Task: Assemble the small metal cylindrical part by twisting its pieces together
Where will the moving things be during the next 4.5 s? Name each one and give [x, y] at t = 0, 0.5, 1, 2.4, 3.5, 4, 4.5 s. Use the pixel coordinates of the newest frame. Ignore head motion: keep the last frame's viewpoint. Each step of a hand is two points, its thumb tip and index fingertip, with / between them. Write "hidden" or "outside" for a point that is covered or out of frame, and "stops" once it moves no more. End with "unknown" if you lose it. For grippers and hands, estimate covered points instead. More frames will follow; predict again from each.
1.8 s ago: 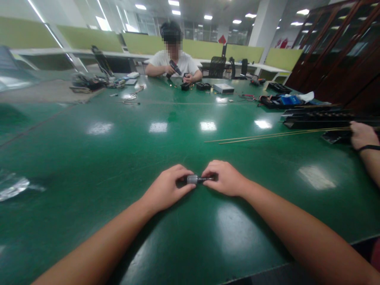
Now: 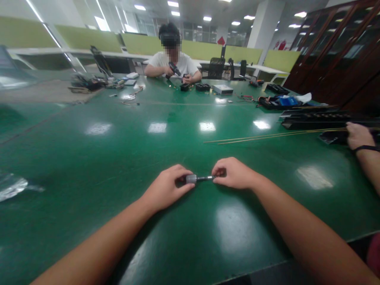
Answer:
right hand: [215, 180]/[213, 178] [201, 185]/[199, 180] [204, 185]/[202, 178] [202, 182]/[201, 180] [203, 182]/[202, 180] stops

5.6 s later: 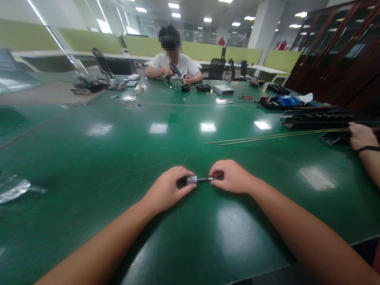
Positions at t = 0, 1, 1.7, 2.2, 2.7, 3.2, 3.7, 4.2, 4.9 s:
right hand: [213, 182]/[211, 180] [202, 185]/[200, 181] [203, 184]/[201, 180] [203, 183]/[202, 181] [204, 183]/[203, 181] [204, 184]/[203, 181] [206, 183]/[206, 181] [208, 183]/[207, 181] [211, 182]/[209, 181]

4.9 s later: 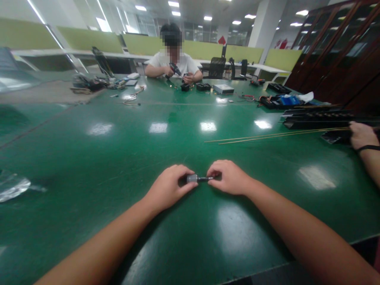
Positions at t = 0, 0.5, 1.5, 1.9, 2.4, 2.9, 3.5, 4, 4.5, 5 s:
right hand: [210, 181]/[209, 180] [213, 182]/[211, 180] [220, 181]/[218, 179] [206, 182]/[206, 180] [203, 186]/[200, 177] [204, 183]/[201, 173] [201, 179]/[199, 176] stops

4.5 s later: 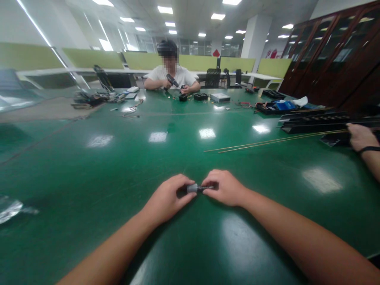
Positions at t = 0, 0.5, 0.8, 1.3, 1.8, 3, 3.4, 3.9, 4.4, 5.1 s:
right hand: [205, 192]/[203, 190] [206, 192]/[204, 190] [208, 192]/[205, 190] [210, 192]/[208, 190] [213, 190]/[211, 189] [202, 193]/[201, 190] [204, 197]/[201, 189] [203, 193]/[202, 191] [204, 194]/[203, 192] [206, 193]/[204, 192]

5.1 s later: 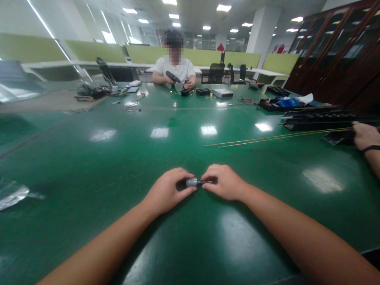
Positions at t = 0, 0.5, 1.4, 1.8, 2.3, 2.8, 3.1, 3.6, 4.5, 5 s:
right hand: [204, 186]/[202, 184] [206, 186]/[205, 184] [211, 183]/[208, 181] [213, 183]/[210, 182] [216, 180]/[213, 179] [203, 185]/[201, 183] [200, 187]/[197, 181] [201, 185]/[200, 183] [203, 185]/[201, 184] [205, 185]/[204, 184]

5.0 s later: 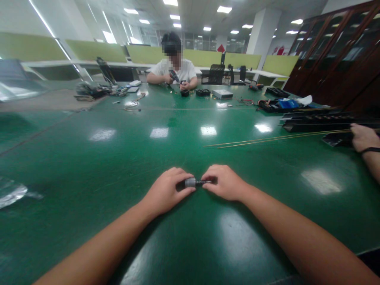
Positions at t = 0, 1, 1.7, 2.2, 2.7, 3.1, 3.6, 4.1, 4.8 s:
right hand: [204, 186]/[202, 184] [208, 185]/[206, 183] [215, 183]/[212, 181] [212, 184]/[209, 182] [201, 189]/[198, 179] [201, 186]/[199, 182] [201, 185]/[200, 183] [203, 185]/[202, 183] [205, 185]/[204, 183]

